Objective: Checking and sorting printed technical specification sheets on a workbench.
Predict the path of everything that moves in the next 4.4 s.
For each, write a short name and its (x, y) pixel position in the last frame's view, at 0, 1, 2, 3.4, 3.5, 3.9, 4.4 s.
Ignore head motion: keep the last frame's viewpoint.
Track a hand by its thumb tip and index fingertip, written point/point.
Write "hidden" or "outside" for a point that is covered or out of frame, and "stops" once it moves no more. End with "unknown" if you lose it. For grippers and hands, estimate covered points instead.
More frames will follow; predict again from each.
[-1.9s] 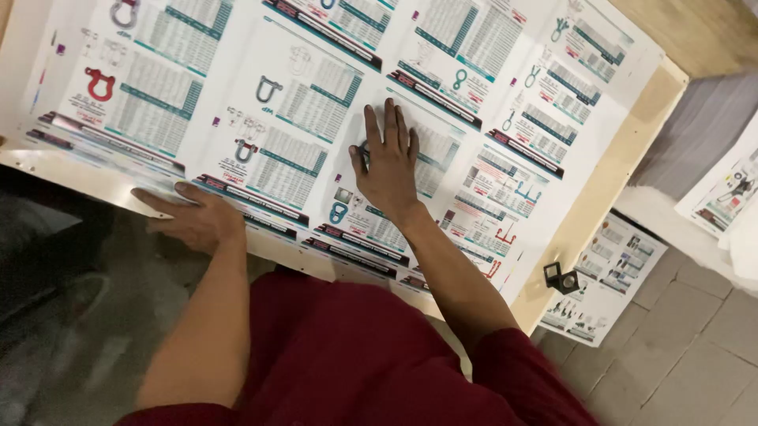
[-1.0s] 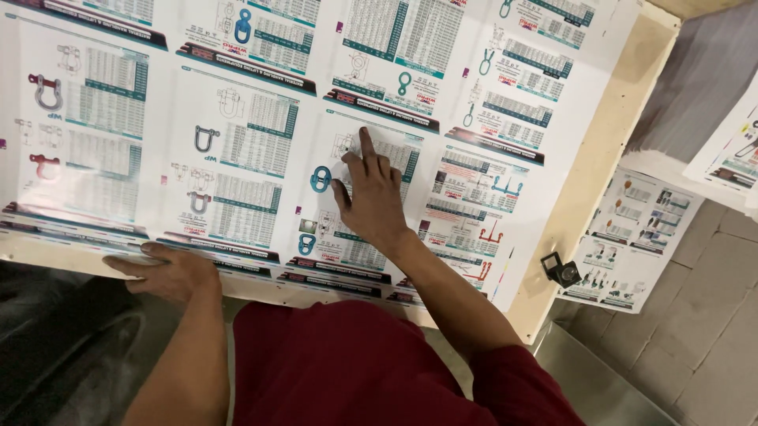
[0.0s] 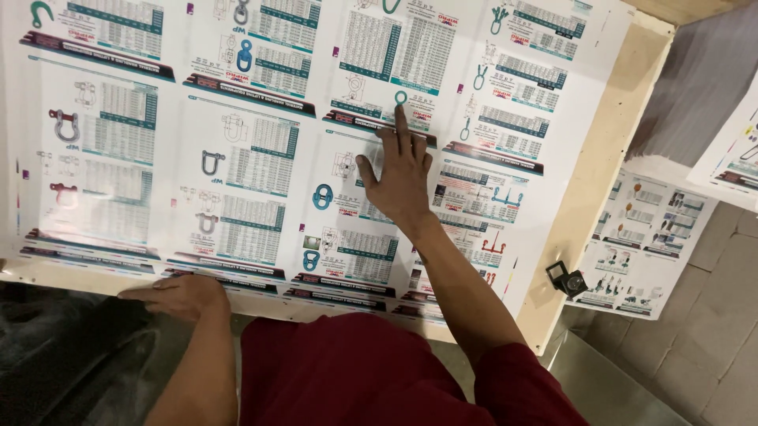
left hand: (149, 283)/(116, 294) (149, 273)/(111, 284) (145, 262)/(107, 273) (139, 264)/(103, 276) (141, 265)/(104, 275) (137, 268)/(100, 278) (139, 273)/(98, 287)
right hand: (362, 161)/(380, 133) (390, 174)/(409, 152) (424, 182)/(444, 166) (439, 199)/(461, 183) (448, 206)/(470, 191) (501, 259)/(530, 242) (477, 284)/(500, 258)

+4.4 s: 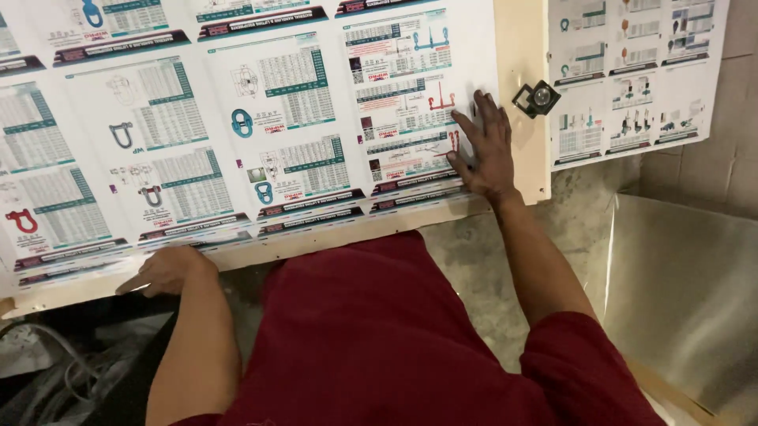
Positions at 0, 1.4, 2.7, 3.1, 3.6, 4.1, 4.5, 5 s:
left hand: (145, 276)/(115, 298) (126, 289)/(152, 280) (142, 278)/(166, 270) (140, 281)/(161, 274) stops
right hand: (447, 153)/(455, 112) (422, 200)/(429, 169) (352, 210)/(349, 178) (330, 217)/(323, 189) (329, 220)/(318, 194) stops

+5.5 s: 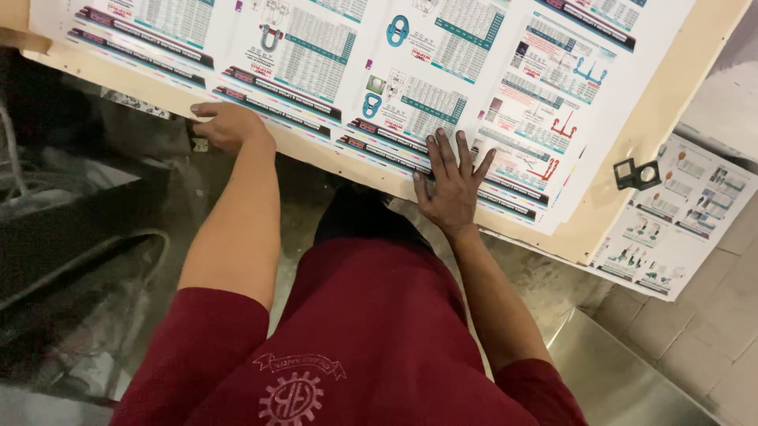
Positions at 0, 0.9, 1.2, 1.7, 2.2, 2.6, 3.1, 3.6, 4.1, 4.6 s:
right hand: (415, 172)/(431, 139) (417, 171)/(433, 153) (416, 173)/(433, 153) (407, 188)/(414, 172) (409, 190)/(418, 169) (408, 189)/(417, 168) (407, 189)/(417, 169) (407, 188)/(417, 168) (407, 190)/(417, 170) (413, 188)/(425, 167)

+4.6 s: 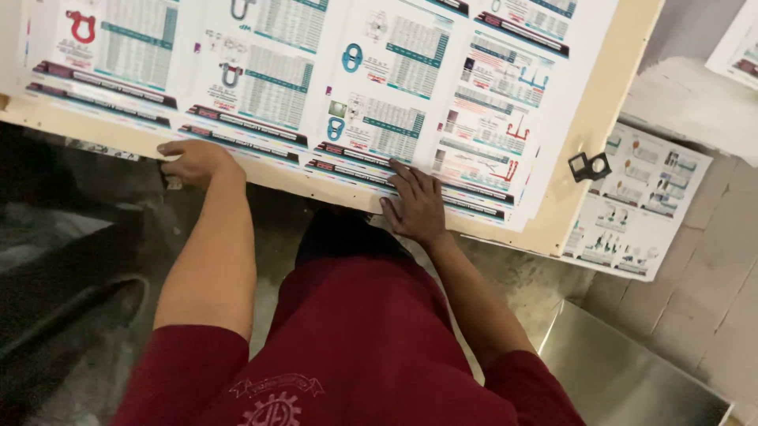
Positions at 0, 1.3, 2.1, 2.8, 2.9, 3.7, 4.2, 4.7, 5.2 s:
large printed specification sheet: (322, 80) (322, 80) (322, 80) (346, 69) (348, 68) (320, 56) (341, 64) stops
left hand: (158, 149)/(173, 157) (159, 143)/(171, 149) (147, 139)/(159, 143) (153, 146)/(165, 150) (154, 143)/(168, 150) (144, 144)/(161, 149) (148, 139)/(160, 148) stops
right hand: (384, 198)/(392, 177) (394, 197)/(406, 174) (472, 184)/(503, 173) (539, 205)/(548, 196) (523, 189)/(535, 178) (482, 171)/(496, 155) (544, 210)/(550, 209) (542, 212)/(552, 208) (535, 213)/(550, 213)

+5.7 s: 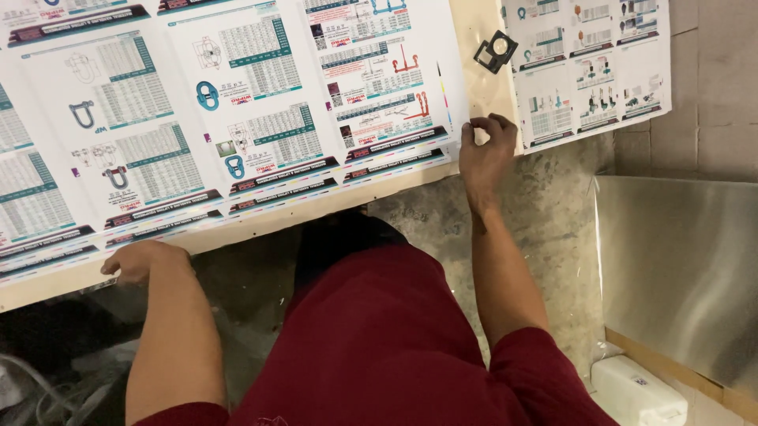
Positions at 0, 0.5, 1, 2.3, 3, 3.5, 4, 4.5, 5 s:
large printed specification sheet: (223, 102) (223, 100) (225, 102) (220, 97) (188, 100) (190, 103) (217, 105) (188, 107) (189, 108)
right hand: (469, 126)/(475, 123) (459, 114)/(469, 111) (449, 126)/(467, 113) (456, 126)/(484, 108) (310, 127)/(307, 105) (319, 126)/(320, 106) (453, 129)/(461, 125) (330, 176)/(329, 167) (334, 174)/(335, 165)

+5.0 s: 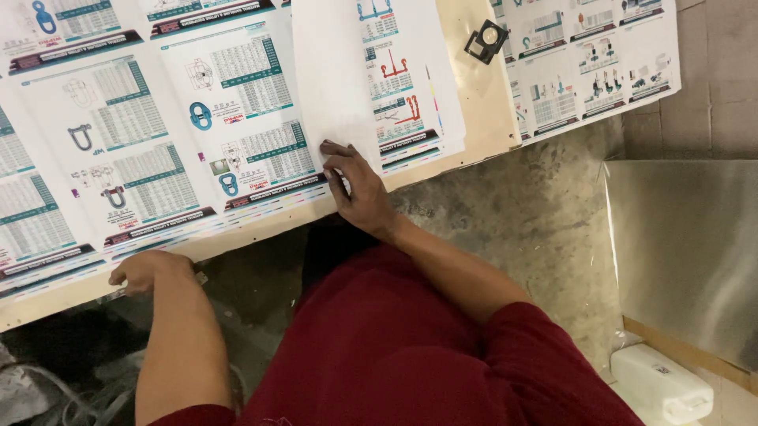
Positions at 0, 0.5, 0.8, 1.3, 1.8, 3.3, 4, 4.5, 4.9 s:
left hand: (110, 281)/(133, 275) (111, 282)/(134, 279) (109, 281)/(133, 277) (108, 282)/(131, 274) (113, 280)/(133, 273) (115, 282)/(136, 276) (113, 283)/(136, 281) (126, 284)/(144, 285) (135, 285)/(158, 284)
right hand: (327, 174)/(327, 165) (344, 168)/(344, 157) (344, 168)/(345, 158) (345, 170)/(347, 158) (347, 169)/(348, 158) (349, 170)/(349, 161) (451, 140)/(481, 115) (409, 143)/(413, 111) (278, 228)/(253, 197)

